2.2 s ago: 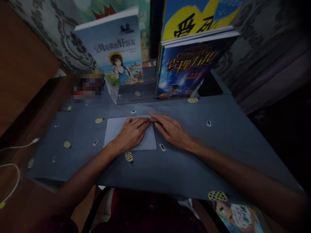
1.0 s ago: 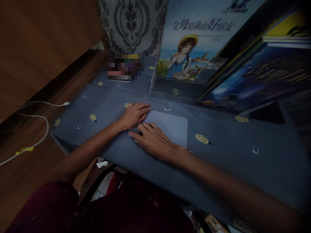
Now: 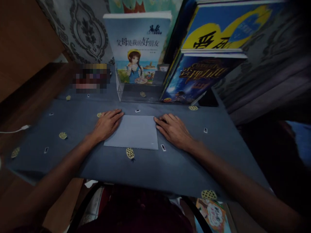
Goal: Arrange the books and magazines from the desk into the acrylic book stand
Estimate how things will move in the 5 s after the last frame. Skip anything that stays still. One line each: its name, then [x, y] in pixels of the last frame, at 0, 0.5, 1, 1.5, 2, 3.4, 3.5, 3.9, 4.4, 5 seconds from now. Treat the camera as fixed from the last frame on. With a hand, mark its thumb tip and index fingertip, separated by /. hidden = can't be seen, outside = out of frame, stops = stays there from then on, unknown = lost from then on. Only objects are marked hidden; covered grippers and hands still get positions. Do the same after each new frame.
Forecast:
thin gray notebook: [133, 131] [132, 130] [132, 126] [137, 125] [136, 132] [136, 132] [136, 132] [136, 134] [137, 142] [135, 119]
left hand: [120, 119]/[124, 114] [141, 148]/[140, 142] [135, 133]/[136, 137] [121, 104]/[119, 118] [118, 120]/[120, 117] [146, 160]/[158, 155] [148, 166]/[161, 163] [122, 137]/[123, 124] [124, 134]/[124, 130] [117, 116]/[119, 119]
right hand: [156, 126]/[153, 119] [157, 126]/[152, 120] [157, 132]/[150, 127] [153, 124]/[151, 123] [144, 123]/[152, 127] [141, 123]/[137, 113] [141, 123]/[136, 114] [146, 138]/[145, 125] [153, 135]/[147, 122] [153, 119]/[146, 115]

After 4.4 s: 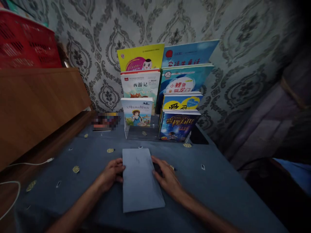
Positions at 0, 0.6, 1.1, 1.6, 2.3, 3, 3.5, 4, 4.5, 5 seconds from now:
thin gray notebook: [140, 177] [138, 153] [136, 103] [136, 105] [139, 112] stops
left hand: [130, 166]/[129, 164] [125, 150]/[126, 152] [122, 105]/[125, 103] [124, 105]/[125, 105] [126, 112]/[126, 110] [127, 110]/[127, 111] [126, 108]/[126, 108] stops
right hand: [154, 170]/[149, 158] [151, 154]/[146, 151] [151, 108]/[148, 109] [149, 109]/[147, 110] [150, 117]/[150, 108] stops

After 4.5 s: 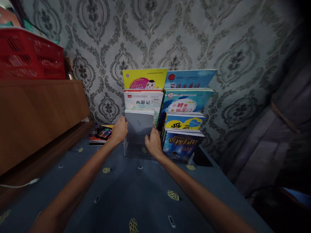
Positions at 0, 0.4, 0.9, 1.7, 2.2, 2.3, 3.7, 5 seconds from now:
red and black folk culture book: [102, 133] [102, 133] [102, 133] [102, 133] [102, 133] [104, 132] [136, 199] [135, 196]
left hand: [125, 122]/[127, 123] [125, 123]/[126, 123] [125, 124]/[125, 125] [158, 200]/[165, 196] [106, 158]/[117, 152] [110, 140]/[116, 135] outside/[132, 216] [125, 177]/[128, 171]
right hand: [147, 135]/[150, 124] [148, 135]/[149, 124] [148, 137]/[150, 125] [148, 159]/[146, 145] [144, 183]/[137, 171] [144, 182]/[136, 171] [144, 187]/[135, 182] [150, 176]/[142, 167]

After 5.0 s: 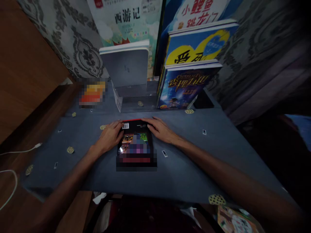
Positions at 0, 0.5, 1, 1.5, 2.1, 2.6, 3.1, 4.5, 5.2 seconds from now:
red and black folk culture book: [136, 142] [137, 141] [135, 143] [135, 143] [133, 145] [141, 174] [143, 148] [139, 135] [139, 133]
left hand: [123, 130]/[126, 125] [143, 146]/[154, 144] [128, 137]/[139, 136] [116, 127]/[125, 126] [120, 131]/[126, 127] [123, 160]/[132, 151] [108, 147]/[122, 141] [124, 124]/[128, 120] [139, 126]/[143, 120]
right hand: [148, 126]/[139, 119] [146, 127]/[140, 119] [145, 132]/[139, 123] [120, 145]/[115, 141] [135, 175]/[124, 168] [162, 202]/[142, 191] [159, 149]/[150, 147] [134, 128]/[125, 116] [151, 118]/[143, 112]

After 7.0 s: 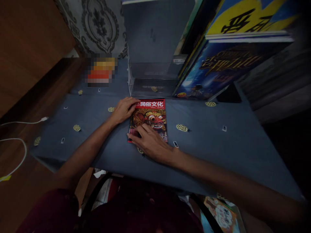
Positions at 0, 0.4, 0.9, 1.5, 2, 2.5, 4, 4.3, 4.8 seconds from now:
red and black folk culture book: [149, 120] [149, 120] [148, 121] [149, 123] [149, 122] [151, 114] stops
left hand: [135, 105]/[141, 102] [142, 112]/[142, 105] [141, 111]/[143, 105] [132, 107]/[135, 100] [138, 107]/[139, 104] [136, 100]/[138, 97] [132, 100]/[139, 102] stops
right hand: [132, 141]/[127, 136] [139, 138]/[132, 130] [156, 111]/[155, 101] [158, 134]/[159, 107] [158, 134]/[159, 107] [162, 121]/[167, 96] [166, 115]/[159, 115] stops

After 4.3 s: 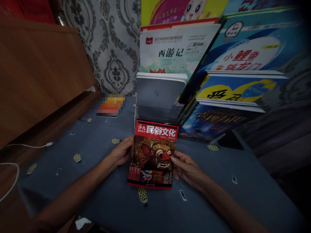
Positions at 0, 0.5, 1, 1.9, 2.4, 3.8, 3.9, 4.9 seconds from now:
red and black folk culture book: [153, 154] [153, 154] [153, 155] [153, 140] [155, 113] [160, 91] [160, 92] [157, 98]
left hand: [136, 140]/[141, 138] [138, 139]/[143, 140] [136, 141]/[142, 138] [131, 133]/[137, 139] [136, 109]/[138, 113] [141, 87]/[140, 91] [141, 88]/[140, 91] [142, 90]/[145, 69]
right hand: [169, 158]/[162, 156] [169, 158]/[163, 156] [169, 158]/[163, 156] [174, 155]/[161, 152] [178, 125]/[171, 127] [178, 100]/[174, 91] [178, 101]/[173, 92] [174, 101]/[174, 89]

